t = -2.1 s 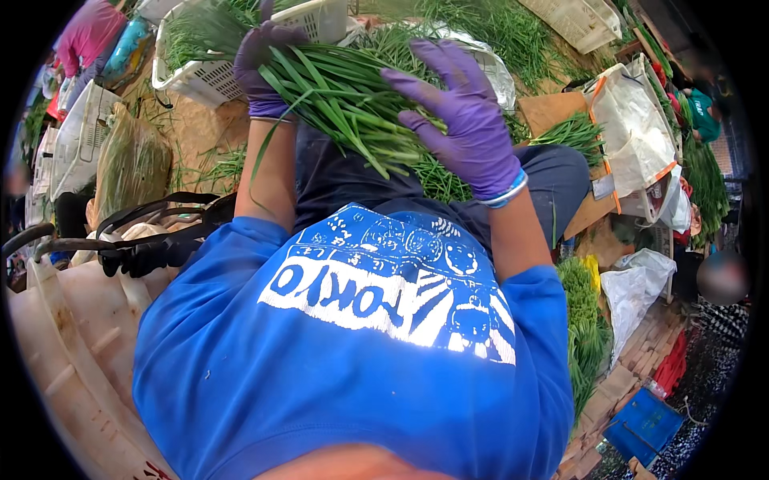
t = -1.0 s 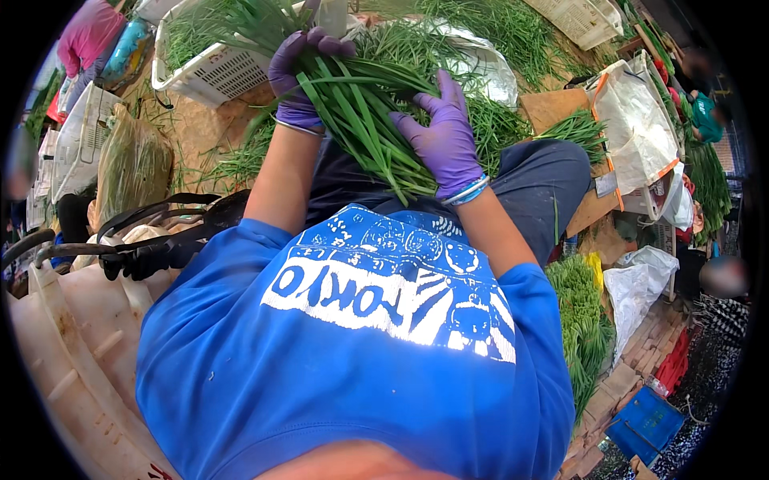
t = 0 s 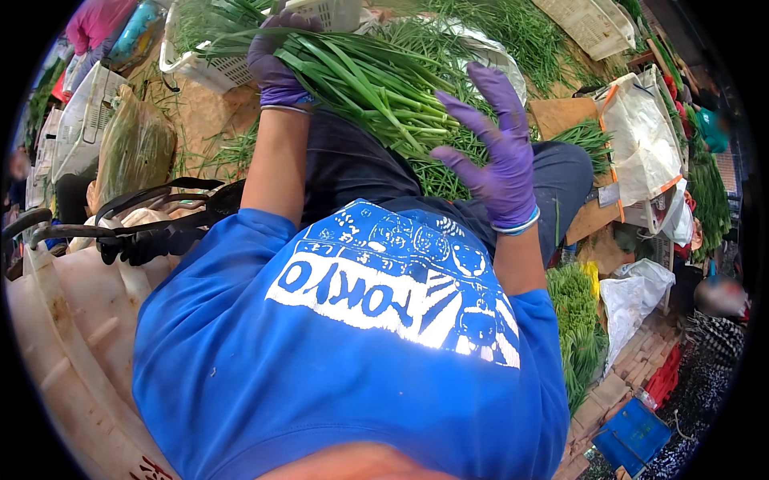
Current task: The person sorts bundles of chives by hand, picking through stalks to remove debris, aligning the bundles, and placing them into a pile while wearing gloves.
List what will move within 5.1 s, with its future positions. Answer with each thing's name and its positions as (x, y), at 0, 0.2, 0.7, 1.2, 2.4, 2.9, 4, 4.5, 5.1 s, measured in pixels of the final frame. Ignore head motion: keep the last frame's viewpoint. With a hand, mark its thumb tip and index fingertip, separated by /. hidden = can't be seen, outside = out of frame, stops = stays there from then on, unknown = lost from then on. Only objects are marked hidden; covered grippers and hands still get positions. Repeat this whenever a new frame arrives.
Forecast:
bundle of green chives: (354, 78) (361, 78) (356, 77) (362, 81) (363, 93) (364, 101) (353, 104) (361, 100) (363, 99)
left hand: (274, 21)/outside (294, 22)/(309, 8) (285, 24)/(287, 19) (310, 27)/(315, 20) (338, 60)/(346, 59) (326, 66)/(338, 64) (303, 63)/(310, 70) (316, 55)/(322, 57) (330, 58)/(328, 68)
right hand: (446, 143)/(449, 103) (431, 149)/(422, 105) (518, 138)/(514, 120) (434, 132)/(429, 123) (414, 113)/(401, 105) (442, 121)/(432, 121) (446, 105)/(448, 82) (419, 115)/(422, 117) (427, 121)/(430, 124)

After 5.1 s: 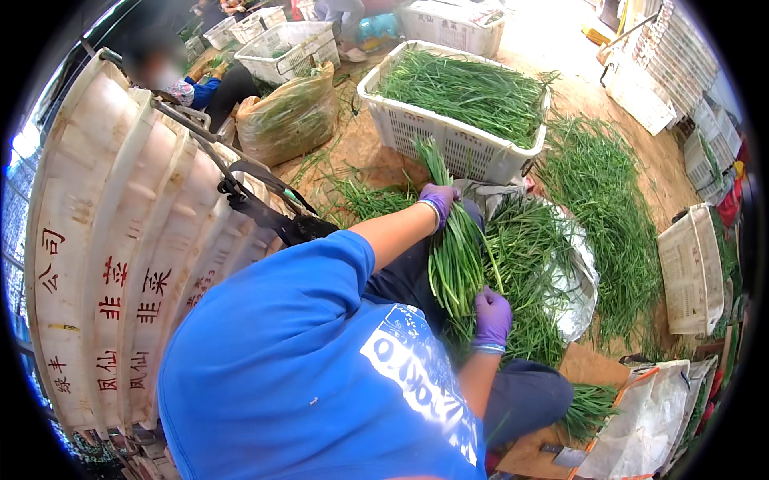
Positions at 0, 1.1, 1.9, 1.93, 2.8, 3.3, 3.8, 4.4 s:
bundle of green chives: (454, 242) (451, 238) (454, 244) (455, 243) (464, 249) (471, 256) (475, 260) (467, 249)
left hand: (460, 193)/(454, 199) (456, 191)/(450, 196) (461, 197)/(453, 196) (461, 196)/(453, 196) (465, 189)/(463, 195) (487, 206)/(479, 204) (472, 194)/(471, 200) (462, 191)/(463, 200)
right hand: (481, 295)/(482, 298) (471, 289)/(471, 295) (477, 304)/(479, 310) (478, 305)/(480, 312) (509, 300)/(529, 290) (484, 258)/(490, 260) (550, 284)/(535, 274) (518, 323)/(546, 312)

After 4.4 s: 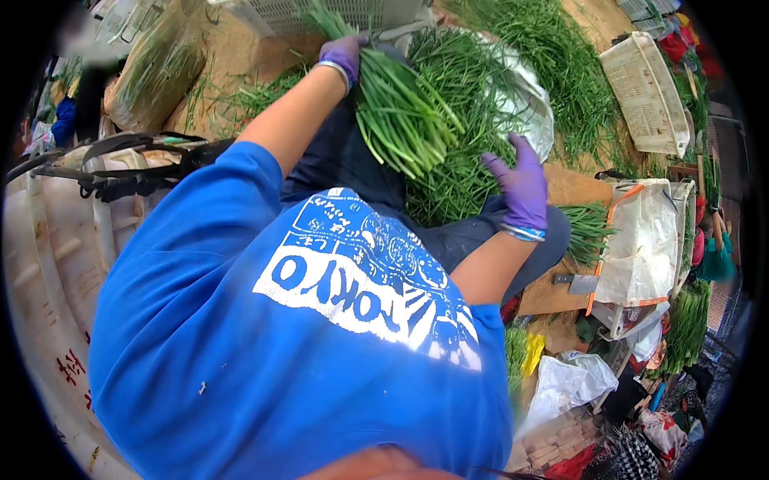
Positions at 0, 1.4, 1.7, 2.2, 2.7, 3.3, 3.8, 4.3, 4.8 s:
left hand: (365, 40)/(371, 50) (374, 42)/(366, 48) (369, 41)/(368, 48) (372, 40)/(365, 46) (372, 39)/(367, 46) (405, 44)/(384, 46) (389, 46)/(384, 47) (371, 41)/(366, 46) (374, 42)/(371, 46)
right hand: (485, 159)/(512, 141) (429, 146)/(438, 140) (445, 146)/(448, 130) (472, 164)/(470, 155) (480, 147)/(513, 135) (404, 153)/(424, 122) (435, 166)/(434, 152) (417, 140)/(407, 132) (413, 143)/(407, 136)

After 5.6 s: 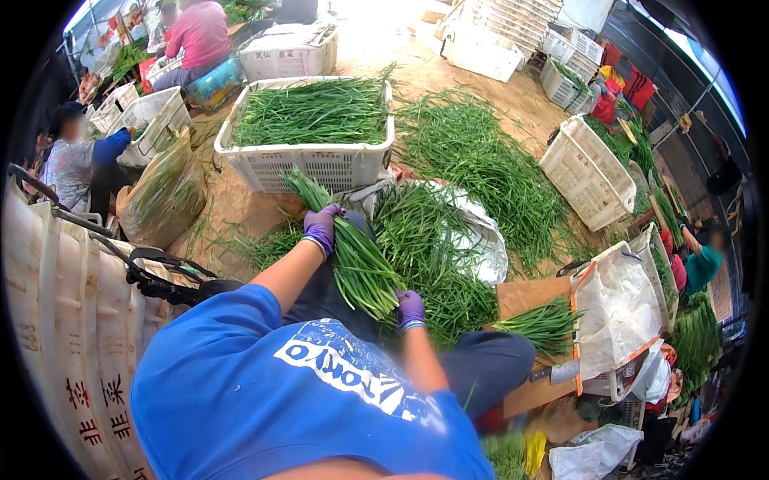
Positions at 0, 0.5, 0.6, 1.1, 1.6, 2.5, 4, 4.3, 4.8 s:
bundle of green chives: (356, 256) (362, 254) (355, 254) (357, 256) (359, 257) (352, 254) (295, 273) (289, 264) (327, 303)
left hand: (337, 206)/(331, 208) (349, 205)/(343, 208) (341, 207)/(334, 210) (341, 208)/(336, 211) (339, 208)/(338, 212) (337, 204)/(341, 209) (245, 219)/(253, 205) (231, 215)/(247, 192) (277, 249)/(282, 250)
right hand: (396, 292)/(399, 298) (412, 286)/(413, 284) (402, 282)/(397, 277) (386, 287)/(386, 266) (390, 285)/(388, 279) (401, 276)/(397, 272) (355, 292)/(352, 284) (387, 294)/(379, 291) (399, 312)/(398, 303)

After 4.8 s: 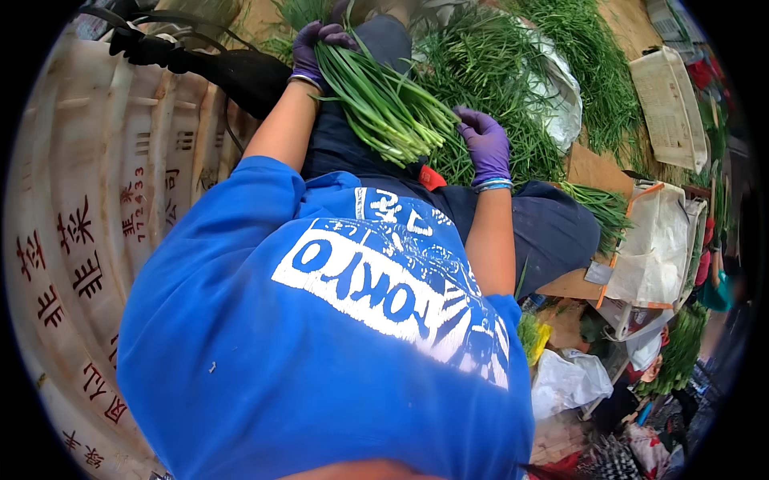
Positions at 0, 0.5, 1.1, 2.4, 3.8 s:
bundle of green chives: (375, 94) (381, 98) (377, 100) (503, 48) (457, 32)
left hand: (320, 26)/(325, 27) (324, 22)/(350, 7) (324, 25)/(348, 8) outside (447, 23)/(450, 12)
right hand: (461, 124)/(461, 113) (456, 124)/(460, 102) (457, 114)/(451, 108) (430, 139)/(423, 118) (427, 115)/(446, 104)

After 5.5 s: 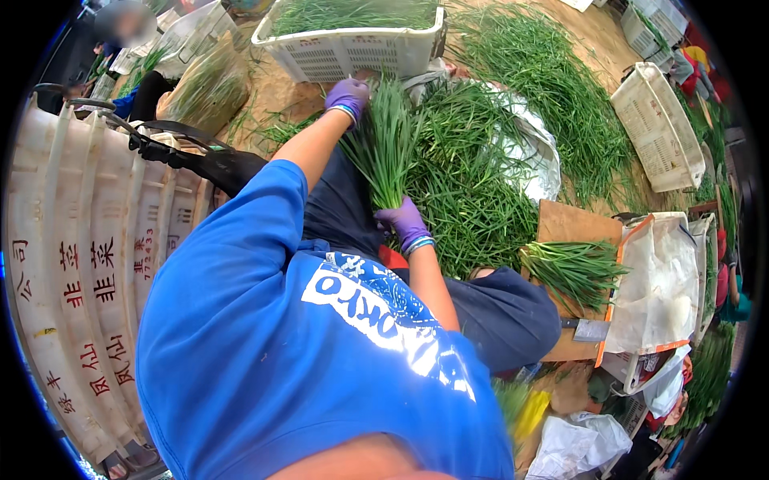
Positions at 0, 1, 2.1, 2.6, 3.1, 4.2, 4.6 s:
bundle of green chives: (384, 144) (388, 131) (373, 128) (374, 128) (403, 124) (435, 152) (437, 152)
left hand: (366, 84)/(361, 89) (375, 126)/(380, 129) (340, 88)/(338, 58) (339, 83)/(335, 79) (291, 43)/(298, 44) (403, 174)/(420, 164) (403, 184)/(419, 168)
right hand: (382, 214)/(389, 204) (399, 206)/(426, 183) (406, 208)/(428, 182) (407, 207)/(429, 182) (416, 207)/(434, 190) (422, 209)/(387, 175) (413, 211)/(391, 188)

